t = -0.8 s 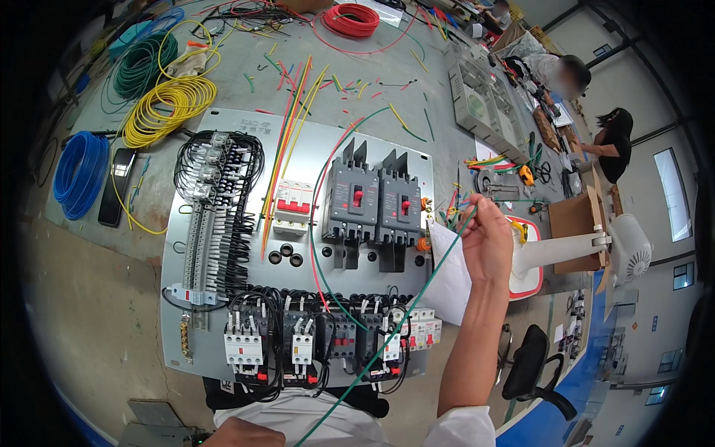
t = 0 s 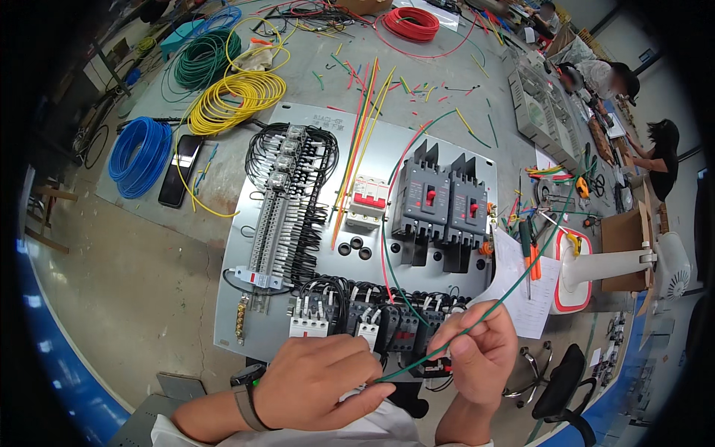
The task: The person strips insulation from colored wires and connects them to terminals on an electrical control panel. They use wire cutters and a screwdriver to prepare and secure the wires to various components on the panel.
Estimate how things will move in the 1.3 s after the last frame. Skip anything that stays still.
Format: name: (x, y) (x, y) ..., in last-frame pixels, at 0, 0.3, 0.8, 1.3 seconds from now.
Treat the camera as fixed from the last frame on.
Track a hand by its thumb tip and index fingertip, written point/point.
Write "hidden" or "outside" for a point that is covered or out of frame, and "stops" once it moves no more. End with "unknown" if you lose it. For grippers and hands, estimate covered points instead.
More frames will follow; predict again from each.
left hand: (386, 386)/(367, 381) (391, 384)/(366, 384) (394, 383)/(367, 384) (404, 385)/(379, 382)
right hand: (456, 341)/(464, 323) (432, 363)/(448, 339) (423, 366)/(445, 344) (419, 372)/(438, 342)

